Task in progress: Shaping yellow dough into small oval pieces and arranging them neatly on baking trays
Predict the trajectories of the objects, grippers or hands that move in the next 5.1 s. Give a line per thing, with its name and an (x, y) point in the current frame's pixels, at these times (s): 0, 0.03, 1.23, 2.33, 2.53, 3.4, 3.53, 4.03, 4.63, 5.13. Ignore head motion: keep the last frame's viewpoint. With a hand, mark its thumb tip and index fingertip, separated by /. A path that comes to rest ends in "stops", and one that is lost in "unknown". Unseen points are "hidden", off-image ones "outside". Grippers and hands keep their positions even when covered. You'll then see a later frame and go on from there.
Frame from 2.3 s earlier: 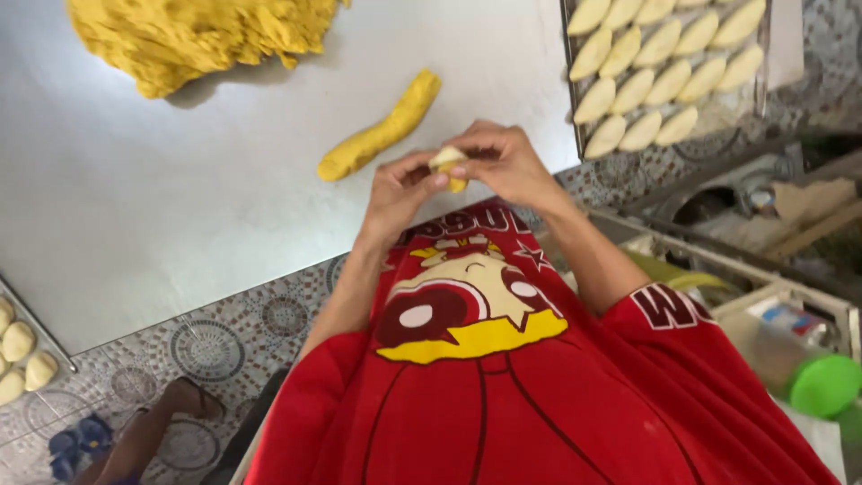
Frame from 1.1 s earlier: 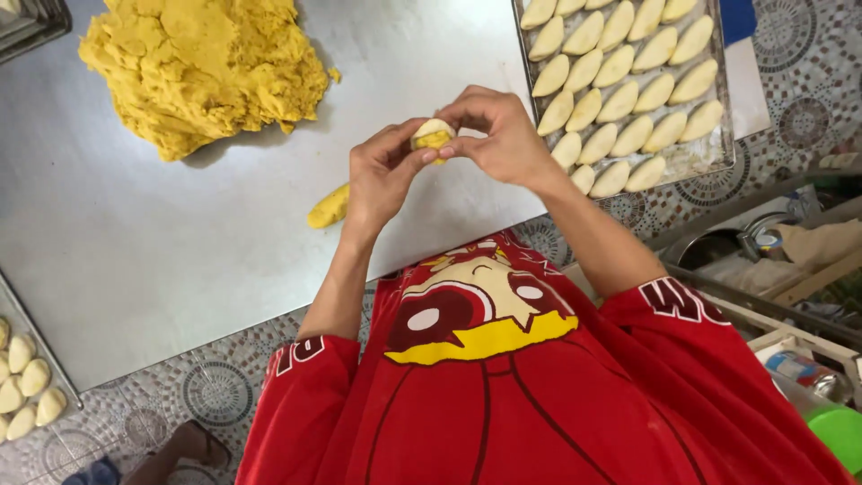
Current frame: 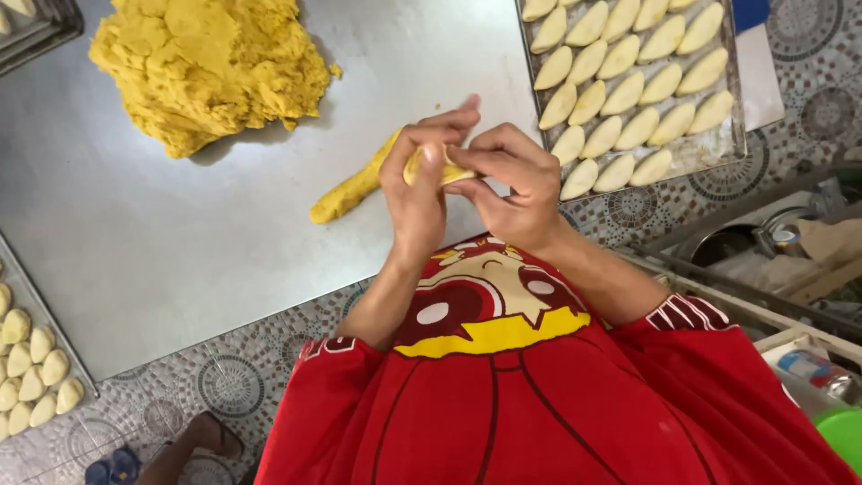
pale filled dough piece: (435, 167) (437, 170) (465, 190) (510, 196) (630, 171) (697, 159) stops
small yellow filling lump: hidden hidden hidden hidden hidden hidden hidden (448, 118) (454, 87) outside
left hand: (434, 144)/(455, 145) (448, 154)/(462, 149) (479, 239)/(430, 188) (408, 169)/(405, 139) (423, 160)/(399, 117) (406, 176)/(396, 150) (402, 175)/(397, 150) (401, 154)/(388, 131) outside outside
right hand: (443, 185)/(445, 153) (447, 183)/(449, 158) (417, 167)/(435, 135) (515, 206)/(525, 190) (629, 180)/(636, 159) (405, 171)/(400, 141) (403, 165)/(395, 154) (441, 133)/(434, 117) (435, 94)/(437, 94) outside/(491, 4)

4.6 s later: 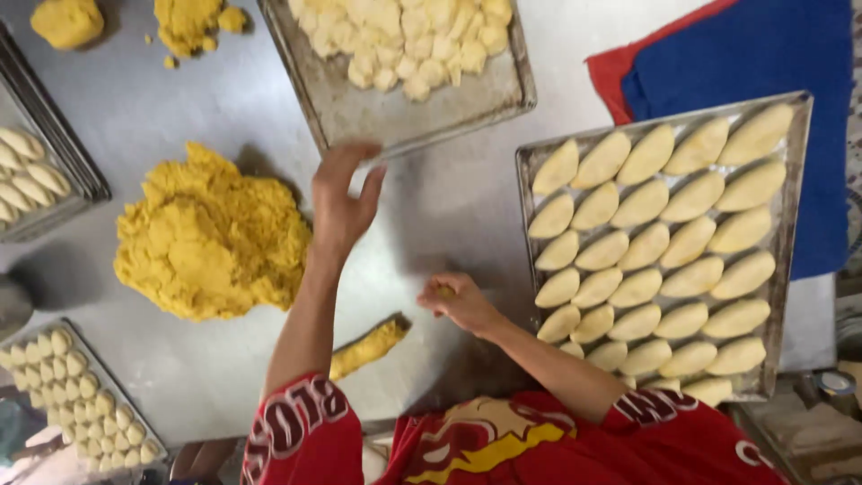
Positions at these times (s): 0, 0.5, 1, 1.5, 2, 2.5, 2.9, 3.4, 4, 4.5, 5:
pale filled dough piece: hidden (406, 32) (383, 359) (362, 418) (388, 481) outside outside (476, 478) (475, 406) (473, 363) (477, 359)
small yellow filling lump: (443, 291) (502, 255) (418, 370) (359, 447) outside outside outside hidden hidden hidden hidden
left hand: (382, 165)/(380, 147) (416, 39)/(402, 27) (397, 357)/(389, 357) (366, 435)/(366, 418) outside/(379, 470) outside outside (501, 446)/(489, 460) (423, 436)/(377, 374) (495, 442)/(470, 410) (431, 410)/(430, 393)
right hand: (422, 302)/(424, 300) (471, 249)/(474, 259) (378, 377)/(395, 360) (346, 481)/(344, 436) outside/(382, 471) outside/(409, 483) outside outside (405, 371)/(415, 323) (499, 369)/(487, 371) (484, 371)/(475, 337)

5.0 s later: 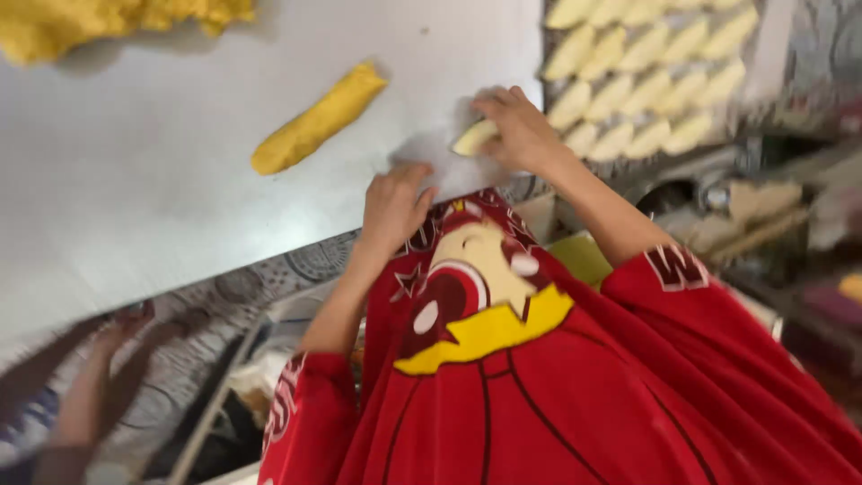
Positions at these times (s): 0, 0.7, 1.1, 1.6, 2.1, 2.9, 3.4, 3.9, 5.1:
pale filled dough piece: (475, 137) (661, 111) (702, 118) hidden hidden hidden hidden hidden hidden
baking tray full of oval pastries: (646, 70) (646, 70) (646, 70) (652, 10) (644, 16) (516, 9) outside outside outside
left hand: (432, 190)/(428, 171) (605, 188)/(659, 130) (634, 186)/(690, 126) (505, 144)/(503, 125) (525, 131)/(528, 110) (424, 171)/(431, 135) (88, 346)/(24, 318) outside outside
right hand: (485, 149)/(474, 107) (657, 125)/(670, 94) (671, 152)/(704, 110) (719, 48)/(704, 56) (763, 2)/(751, 5) (700, 81)/(654, 91) (155, 129)/(164, 161) (148, 245)/(142, 199) outside

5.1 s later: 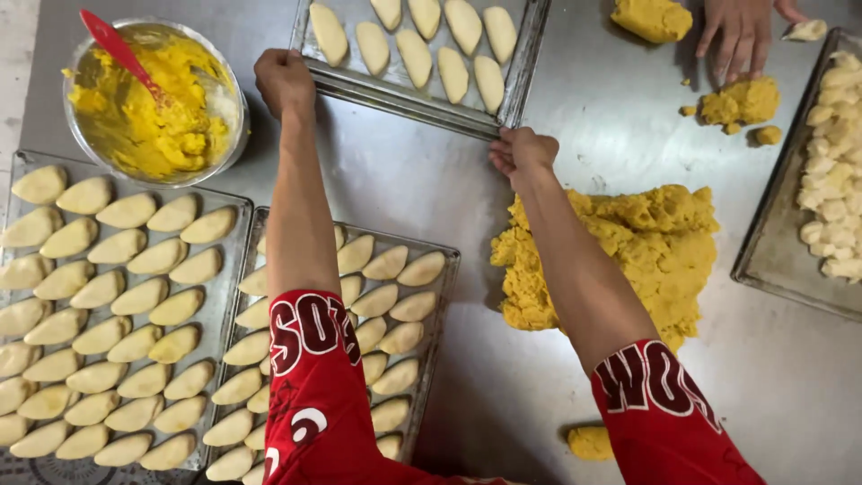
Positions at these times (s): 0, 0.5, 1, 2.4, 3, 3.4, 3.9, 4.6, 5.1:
yellow dough log: (590, 442) (590, 442) hidden (626, 435) (636, 430) stops
baking tray partly filled with pastries: (415, 47) outside outside hidden hidden (420, 44) stops
empty metal baking tray: (404, 110) (453, 88) (709, 415) (861, 454) stops
tray of small pale dough chunks: (815, 175) (815, 175) (815, 175) (815, 175) (815, 175) (801, 222) (812, 231) (818, 243) (818, 243)
small yellow filling lump: hidden hidden hidden hidden (852, 477) hidden hidden outside (706, 446)
left hand: (291, 53)/(299, 61) (240, 6)/(246, 5) (288, 24)/(270, 51) (660, 444)/(682, 435) (755, 420)/(766, 422) (753, 282)/(754, 277) (743, 308)/(744, 307) (855, 279)/(845, 276) (712, 437)/(717, 411)
right hand: (504, 133)/(500, 135) (545, 115)/(557, 108) outside (661, 448)/(669, 423) (826, 439)/(825, 446) (847, 321)/(848, 305) (817, 344)/(815, 341) (847, 422)/(840, 429) (668, 447)/(663, 416)

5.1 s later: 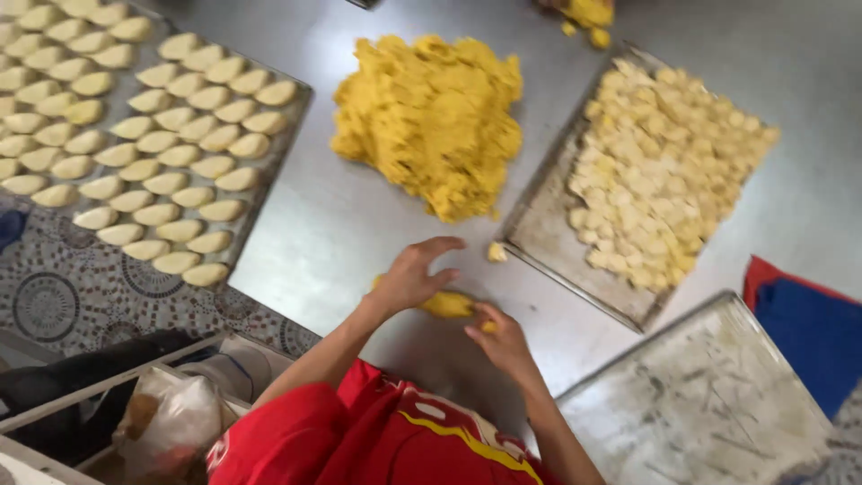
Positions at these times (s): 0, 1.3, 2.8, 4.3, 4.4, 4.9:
small yellow filling lump: (489, 326) (398, 255) stops
left hand: (456, 272)/(464, 246) outside outside outside outside outside
right hand: (464, 331)/(472, 307) outside outside outside outside (531, 199)/(531, 206)

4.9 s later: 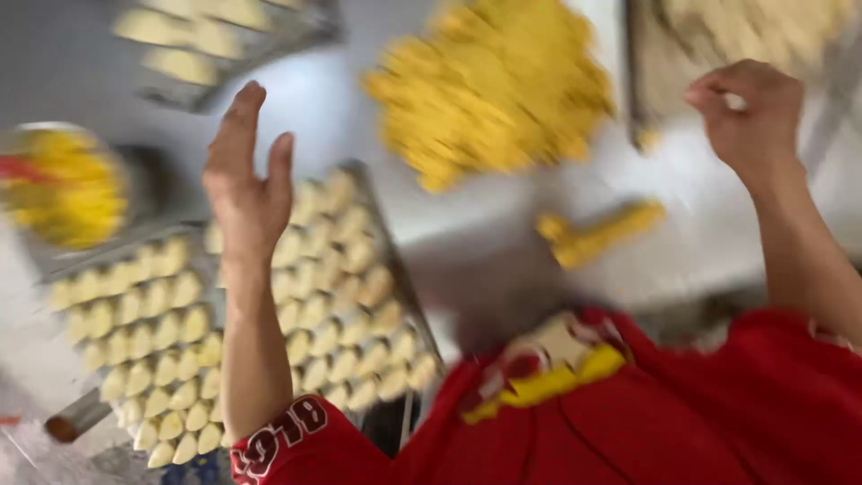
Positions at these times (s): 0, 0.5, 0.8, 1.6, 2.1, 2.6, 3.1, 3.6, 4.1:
small yellow filling lump: (550, 226) (550, 226) (550, 226) (694, 182) (668, 186) (770, 169) (724, 175) (687, 208) (735, 228)
small pale dough piece: (648, 137) (648, 137) (649, 142) (654, 134) (657, 130) (657, 130) (708, 166) (648, 206) (759, 216)
left hand: (281, 135)/(261, 96) (609, 214)/(617, 189) (605, 188)/(624, 159) (690, 147)/(714, 111) (720, 181)/(723, 174) (608, 110)/(622, 79) (743, 184)/(711, 147) (657, 204)/(653, 202) (777, 233)/(771, 218)
right hand: (686, 86)/(694, 91) (710, 213)/(723, 175) (647, 166)/(660, 116) (738, 157)/(715, 166) (700, 157)/(699, 171) (808, 130)/(781, 162) (766, 173)/(761, 154) (718, 226)/(734, 189) (782, 243)/(788, 214)

